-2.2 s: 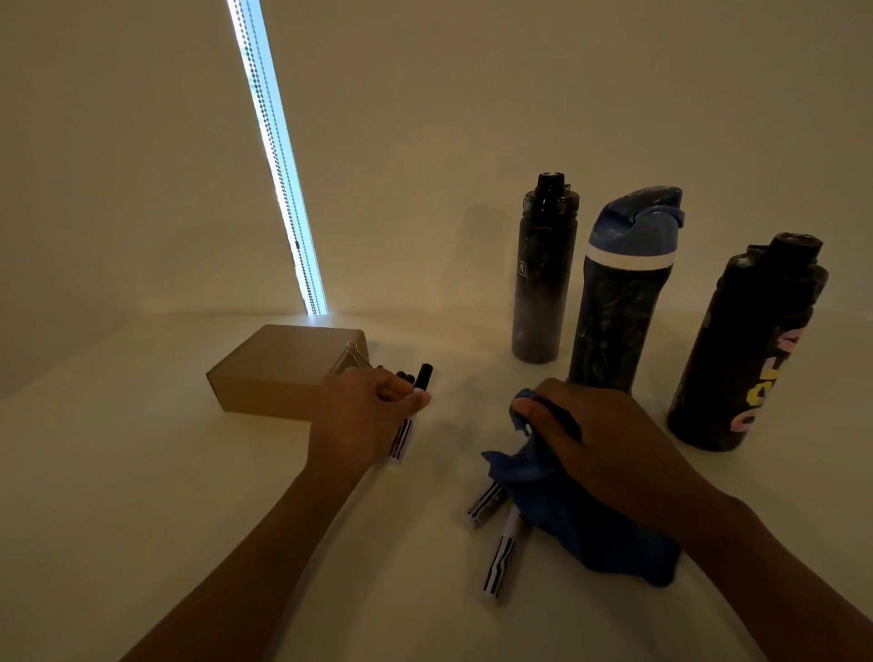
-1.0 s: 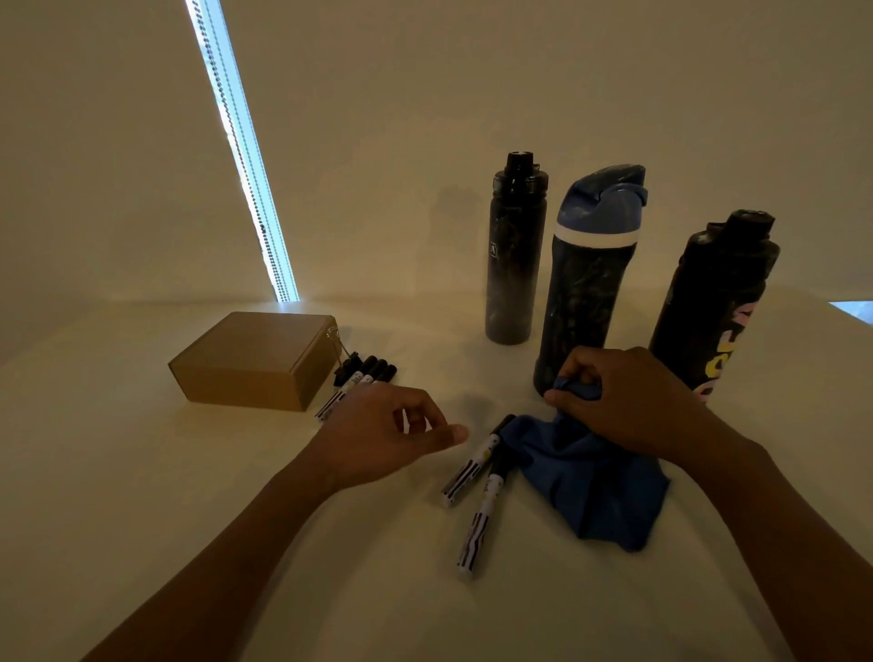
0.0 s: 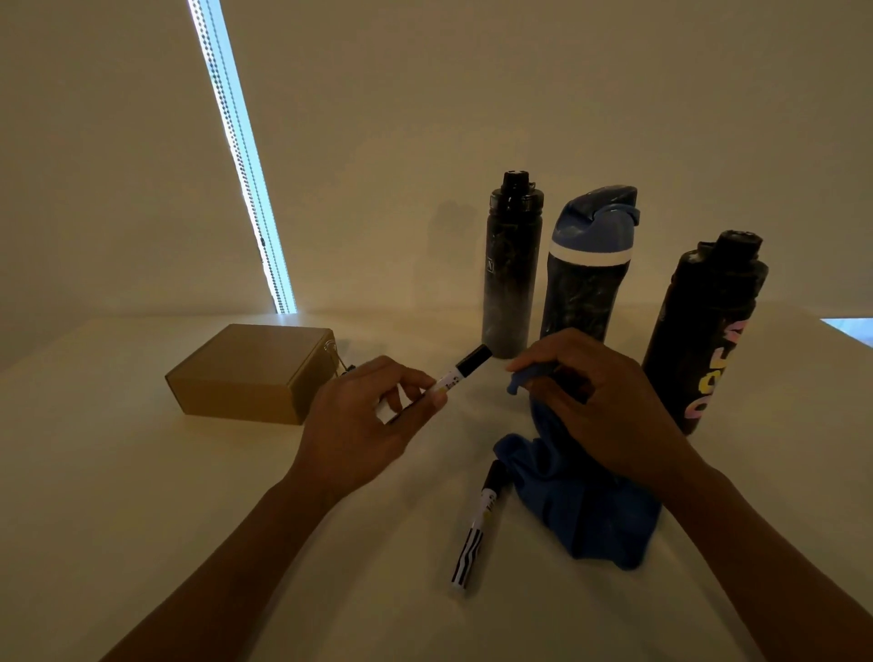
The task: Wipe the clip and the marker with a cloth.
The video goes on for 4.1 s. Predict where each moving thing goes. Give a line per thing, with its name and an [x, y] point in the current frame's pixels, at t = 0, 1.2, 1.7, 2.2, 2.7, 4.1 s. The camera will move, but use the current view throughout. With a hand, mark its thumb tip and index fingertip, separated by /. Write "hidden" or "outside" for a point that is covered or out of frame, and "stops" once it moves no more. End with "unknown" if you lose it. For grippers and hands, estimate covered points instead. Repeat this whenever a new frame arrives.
black-capped white marker: [441, 385] [473, 393] [474, 393] [478, 390] [476, 387] [482, 393]
left hand: [440, 395]/[434, 386] [445, 400]/[454, 394] [446, 403]/[450, 407] [446, 405]/[459, 403] [450, 406]/[449, 402] [456, 417]/[458, 410]
right hand: [531, 376]/[519, 365] [535, 364]/[530, 348] [514, 378]/[526, 345] [506, 381]/[519, 365] [516, 377]/[534, 345] [527, 363]/[531, 345]

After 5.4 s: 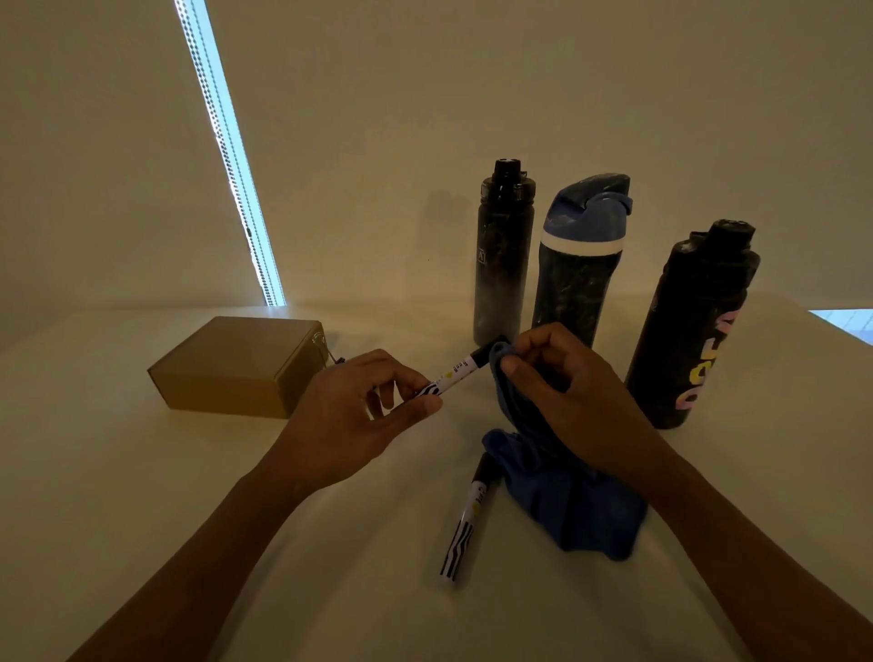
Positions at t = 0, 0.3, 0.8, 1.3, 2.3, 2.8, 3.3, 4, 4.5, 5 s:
black-capped white marker: [454, 375] [458, 375] [459, 384] [463, 386] [459, 390] [466, 392] [469, 382] [468, 382] [455, 363] [451, 358]
left hand: [434, 401]/[432, 390] [436, 401]/[433, 387] [444, 412]/[440, 391] [448, 414]/[442, 392] [449, 411]/[435, 388] [438, 401]/[447, 406] [441, 404]/[439, 395] [442, 404]/[438, 391] [431, 386]/[432, 383] [427, 381]/[429, 378]
right hand: [508, 360]/[512, 356] [516, 372]/[524, 361] [520, 347]/[519, 351] [502, 367]/[515, 341] [505, 358]/[517, 346] [522, 346]/[517, 337] [513, 357]/[531, 334] [502, 362]/[520, 334] [514, 346]/[528, 351] [505, 366]/[509, 349]

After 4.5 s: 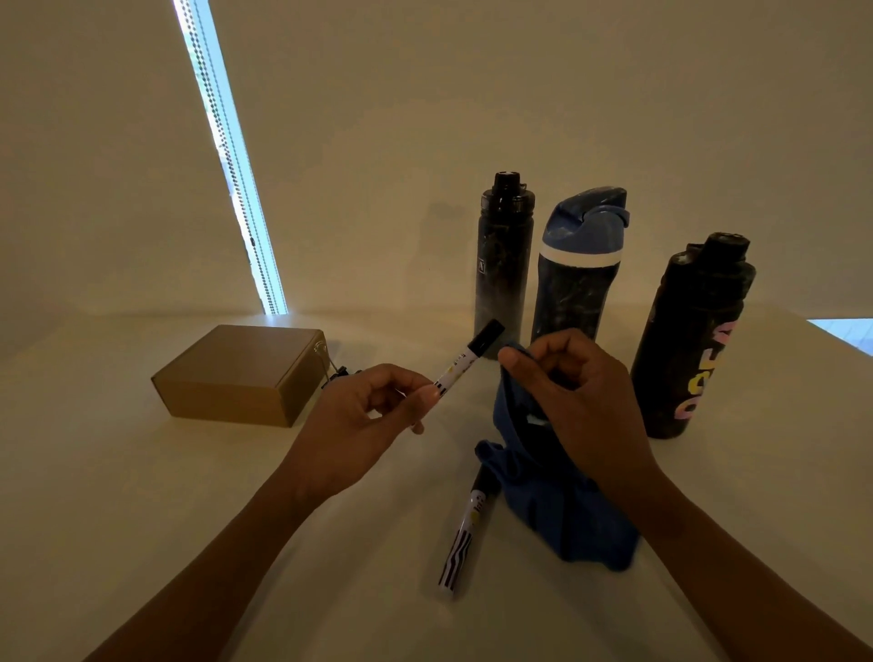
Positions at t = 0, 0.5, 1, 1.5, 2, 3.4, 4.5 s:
blue cloth: [554, 491] [554, 491] [544, 486] [535, 488] [553, 530] [565, 538] [566, 541]
black-capped white marker: [454, 371] [452, 367] [473, 379] [483, 365] [444, 406] [442, 400] [410, 384]
left hand: [430, 394]/[431, 391] [426, 390]/[428, 386] [446, 400]/[445, 391] [423, 372]/[427, 374] [428, 380]/[425, 410] [406, 373]/[413, 364] [366, 347]/[371, 334]
right hand: [512, 356]/[526, 360] [503, 374]/[507, 358] [499, 369]/[502, 366] [492, 378]/[483, 369] [458, 415]/[461, 408] [456, 434]/[461, 418] [459, 461]/[463, 411]

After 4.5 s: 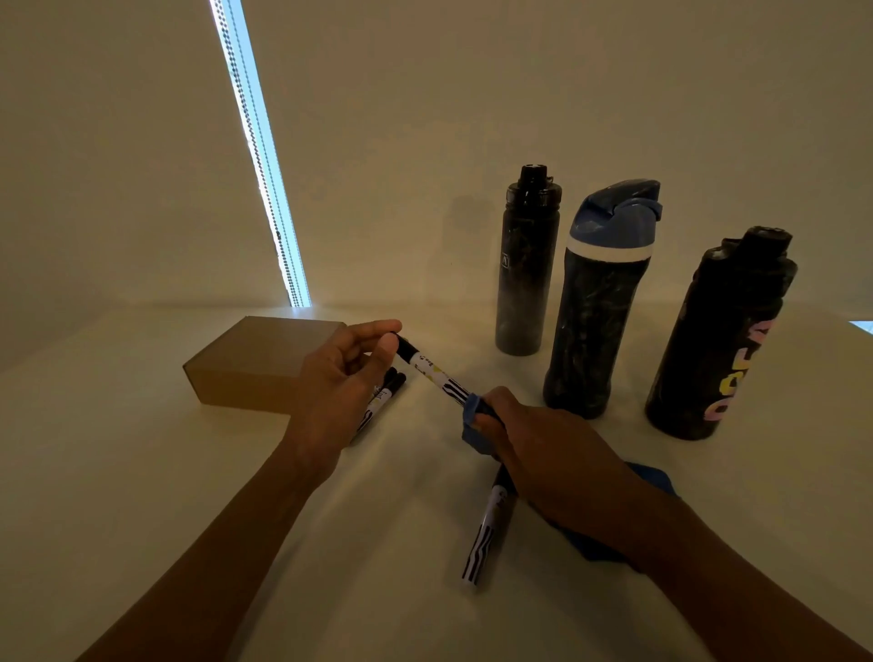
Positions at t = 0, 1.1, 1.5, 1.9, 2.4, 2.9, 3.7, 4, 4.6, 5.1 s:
blue cloth: [589, 539] [572, 485] [575, 481] [590, 471] [580, 481] [558, 469] [553, 474] [554, 473] [547, 467] [547, 467]
black-capped white marker: [436, 375] [390, 395] [381, 395] [389, 388] stops
black-capped white marker: [487, 525] [487, 525] [487, 525] [487, 525] [451, 459] [443, 372] [468, 407] [471, 404] [467, 392] [463, 392]
left hand: [390, 339]/[396, 326] [410, 379]/[398, 380] [393, 392]/[377, 389] [482, 454]/[443, 457] [461, 459]/[440, 440] [439, 381]/[428, 379] [457, 395]/[467, 408] [460, 400]/[467, 410] [469, 409]/[451, 385] [465, 399]/[444, 383]
right hand: [481, 455]/[485, 405] [541, 368]/[545, 379] [549, 362]/[551, 375] [580, 336]/[585, 346] [546, 363]/[549, 367] [534, 366]/[524, 387] [527, 371]/[529, 349] [520, 379]/[527, 355] [531, 365]/[532, 351] [527, 367]/[530, 355]

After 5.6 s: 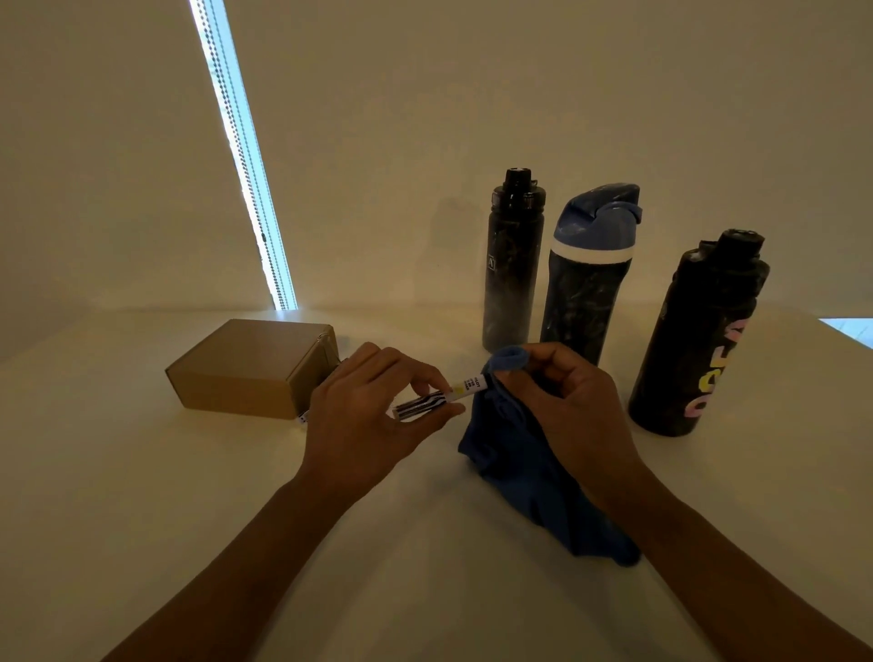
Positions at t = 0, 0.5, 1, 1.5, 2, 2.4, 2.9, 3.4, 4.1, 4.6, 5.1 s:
blue cloth: [532, 464] [532, 455] [528, 466] [525, 470] [517, 478] [592, 471] stops
black-capped white marker: [453, 393] [471, 378] [480, 387] [479, 380] [477, 376] [451, 404] [451, 409] [455, 407] [449, 398] [443, 395] [419, 380]
left hand: [458, 406]/[433, 383] [445, 402]/[434, 390] [464, 426]/[453, 421] [464, 423]/[457, 420] [405, 352]/[406, 360] [434, 377]/[425, 387] [442, 383]/[435, 388] [433, 380]/[437, 373] [421, 374]/[427, 364] [396, 352]/[403, 340] [390, 340]/[401, 341]
right hand: [509, 369]/[511, 352] [530, 355]/[533, 337] [498, 372]/[495, 369] [497, 366]/[479, 379] [483, 387]/[479, 384] [461, 417]/[459, 423] [459, 420]/[458, 440] [491, 459]/[432, 469] [448, 422]/[453, 432] [461, 421]/[467, 438] [462, 429]/[465, 439]

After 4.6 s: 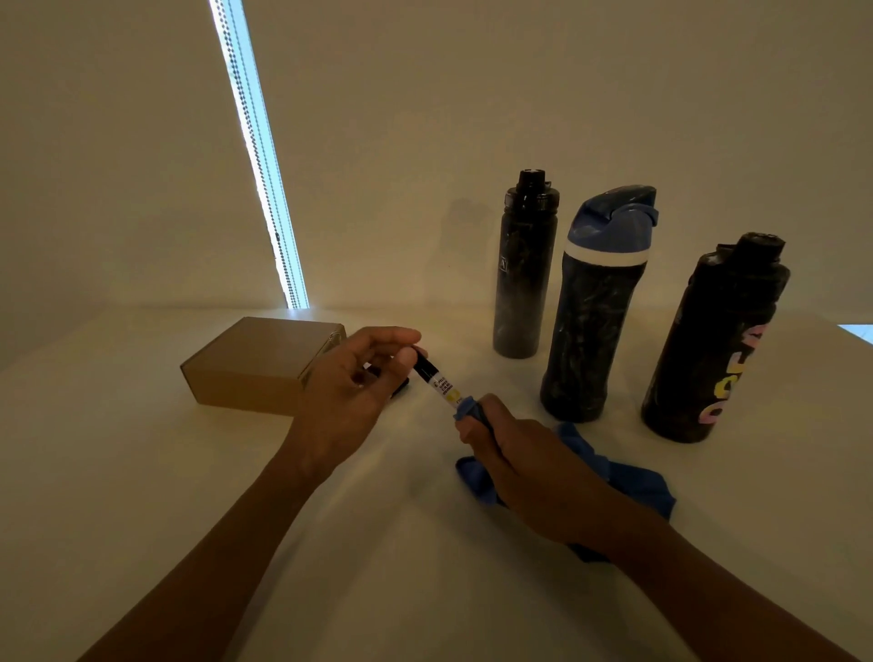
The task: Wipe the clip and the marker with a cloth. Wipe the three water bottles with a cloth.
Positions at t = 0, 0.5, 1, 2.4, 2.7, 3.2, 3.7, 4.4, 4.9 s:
blue cloth: [607, 475] [600, 474] [603, 477] [554, 533] [576, 532] [578, 488] [599, 500] stops
black-capped white marker: [453, 396] [429, 380] [439, 366] [386, 403] [406, 390] hidden hidden hidden hidden
dark water bottle with blue lid: [596, 304] [596, 304] [596, 304] [596, 304] [596, 304] [596, 304] [596, 304] [561, 301] [431, 346]
left hand: [406, 352]/[414, 339] [401, 340]/[411, 341] [432, 368]/[438, 371] [387, 403]/[371, 398] [401, 402]/[393, 398] [432, 390]/[427, 386] [416, 383]/[420, 381] [429, 372]/[425, 358] [438, 373]/[432, 356]
right hand: [471, 422]/[476, 439] [471, 430]/[474, 440] [467, 460]/[462, 444] [458, 447]/[457, 424] [461, 458]/[455, 424] [505, 400]/[516, 382] [561, 396]/[618, 406] [512, 403]/[562, 351] [435, 448]/[470, 387]

